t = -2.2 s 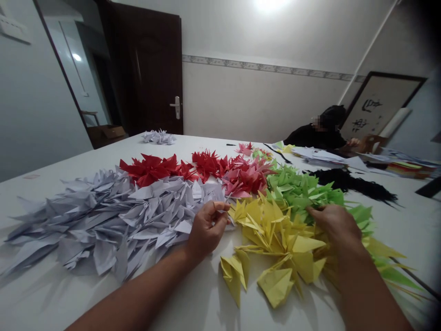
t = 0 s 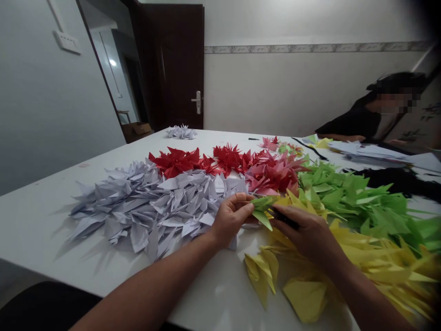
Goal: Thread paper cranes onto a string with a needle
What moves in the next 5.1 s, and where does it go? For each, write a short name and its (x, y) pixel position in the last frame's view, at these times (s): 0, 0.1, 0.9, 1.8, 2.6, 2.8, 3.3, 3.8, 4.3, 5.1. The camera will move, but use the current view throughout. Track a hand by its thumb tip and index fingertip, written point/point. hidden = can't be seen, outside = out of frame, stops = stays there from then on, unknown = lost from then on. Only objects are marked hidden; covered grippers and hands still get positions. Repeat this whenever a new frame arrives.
green paper crane: (263, 209) (263, 210) (263, 210) (338, 186) hidden hidden hidden hidden hidden hidden
green paper crane: hidden hidden hidden hidden hidden hidden hidden hidden (340, 214) (267, 201)
small black pointed tool: (284, 219) (284, 219) (284, 220) (376, 205) (376, 200) (371, 201) hidden hidden hidden hidden
left hand: (261, 204)/(254, 201) (262, 206)/(255, 202) (262, 205)/(257, 203) (263, 209)/(259, 206) (270, 216)/(263, 213) (270, 216)/(262, 212) (270, 218)/(263, 214) (272, 219)/(264, 215) (273, 221)/(264, 215) (255, 196)/(255, 192)
right hand: (273, 217)/(268, 207) (273, 216)/(268, 208) (274, 216)/(269, 210) (341, 196)/(346, 191) (354, 196)/(357, 197) (350, 196)/(354, 197) (395, 195)/(403, 191) (355, 202)/(361, 196) (343, 204)/(348, 200) (274, 221)/(263, 204)

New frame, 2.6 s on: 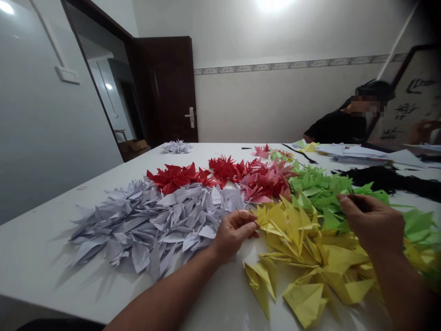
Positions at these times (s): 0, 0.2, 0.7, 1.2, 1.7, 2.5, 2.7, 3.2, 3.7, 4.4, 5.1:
green paper crane: hidden hidden hidden hidden (332, 216) (259, 210) (258, 217) (250, 210) (255, 213) (252, 214) (364, 191)
small black pointed tool: (357, 200) (353, 202) hidden hidden hidden hidden (274, 238) (273, 228) (279, 230) (284, 225) (378, 202)
left hand: (263, 224)/(257, 222) (263, 224)/(257, 221) (263, 226)/(257, 222) (265, 226)/(259, 224) (265, 228)/(258, 224) (248, 206)/(249, 202) (256, 217)/(253, 209) (252, 213)/(244, 206) (258, 218)/(249, 209) (253, 214)/(247, 208) (257, 223)/(252, 213)
right hand: (338, 198)/(342, 199) (335, 199)/(339, 199) (372, 195)/(379, 190) (342, 203)/(347, 197) (332, 206)/(337, 202) (268, 229)/(255, 214) (266, 231)/(252, 219) (261, 231)/(260, 222) (262, 225)/(257, 223) (266, 224)/(266, 206) (355, 191)/(360, 190)

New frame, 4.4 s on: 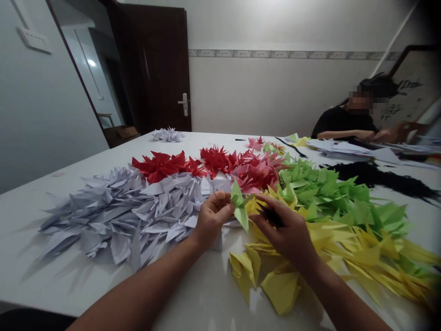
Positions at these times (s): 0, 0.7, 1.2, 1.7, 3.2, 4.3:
green paper crane: (239, 204) (350, 183) hidden hidden hidden hidden
green paper crane: hidden hidden hidden hidden (241, 212) (233, 199)
small black pointed tool: (270, 215) (362, 194) (350, 193) hidden (267, 213) hidden
left hand: (240, 204)/(235, 198) (244, 213)/(239, 204) (241, 215)/(240, 208) (236, 216)/(239, 208) (238, 201)/(239, 200) (234, 198)/(229, 196)
right hand: (253, 214)/(254, 197) (341, 183)/(346, 182) (334, 190)/(337, 189) unknown

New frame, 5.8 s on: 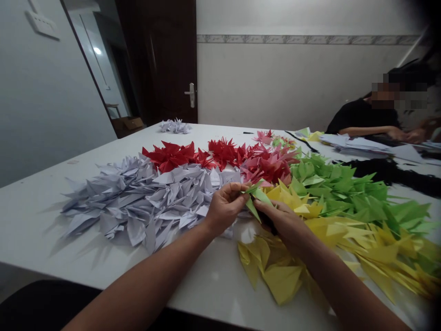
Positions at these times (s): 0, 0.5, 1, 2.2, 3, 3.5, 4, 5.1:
green paper crane: (255, 198) (255, 197) (255, 195) (327, 161) hidden hidden hidden hidden
green paper crane: hidden hidden hidden hidden hidden (365, 205) (284, 192) (236, 190)
small black pointed tool: (269, 223) (271, 225) (271, 223) hidden outside (380, 201) (309, 217) hidden
left hand: (253, 196)/(248, 191) (255, 196)/(248, 192) (253, 193)/(247, 190) (263, 210)/(259, 206) (269, 234)/(262, 239) (260, 222)/(257, 228) (256, 201)/(254, 192) (235, 184)/(235, 179)
right hand: (252, 199)/(261, 216) (252, 201)/(260, 215) (253, 201)/(262, 215) (320, 175)/(321, 173) (413, 214)/(424, 218) (377, 203)/(373, 205) (298, 211)/(286, 203) (236, 200)/(236, 200)

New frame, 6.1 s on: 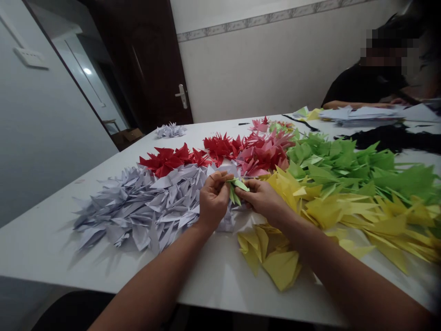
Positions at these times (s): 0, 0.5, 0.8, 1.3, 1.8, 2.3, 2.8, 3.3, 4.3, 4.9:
green paper crane: (236, 188) (230, 183) (214, 173) (218, 176) (224, 177) (299, 152) hidden hidden hidden hidden
green paper crane: hidden hidden hidden hidden hidden hidden hidden (313, 158) (232, 180) (229, 180)
small black pointed tool: hidden hidden hidden hidden (248, 185) (330, 167) hidden hidden (263, 190) hidden
left hand: (233, 181)/(227, 175) (228, 178)/(223, 176) (216, 176)/(215, 172) (220, 181)/(222, 175) (224, 177)/(224, 175) (227, 178)/(229, 176) (231, 185)/(234, 182) (235, 188)/(237, 185) (236, 180)/(231, 174) (236, 183)/(229, 172)
right hand: (232, 188)/(238, 192) (232, 188)/(236, 190) (232, 185)/(233, 188) (233, 187)/(230, 188) (232, 189)/(234, 175) (301, 163)/(303, 160) (357, 162)/(361, 164) (306, 148)/(315, 153) (256, 171)/(250, 179) (244, 190)/(240, 188)

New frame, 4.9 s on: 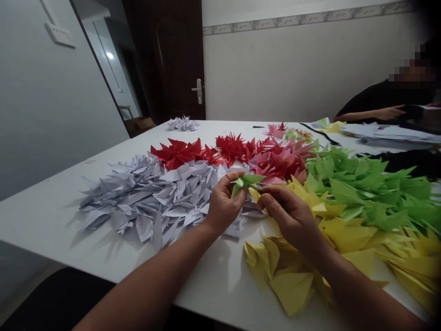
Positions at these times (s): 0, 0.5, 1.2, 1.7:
green paper crane: (245, 183) (250, 187) (258, 192) (258, 192)
left hand: (252, 188)/(246, 175) (253, 191)/(244, 173) (258, 196)/(251, 173) (259, 196)/(252, 175)
right hand: (261, 197)/(256, 194) (262, 198)/(258, 194) (260, 195)/(261, 201) (261, 195)/(262, 200)

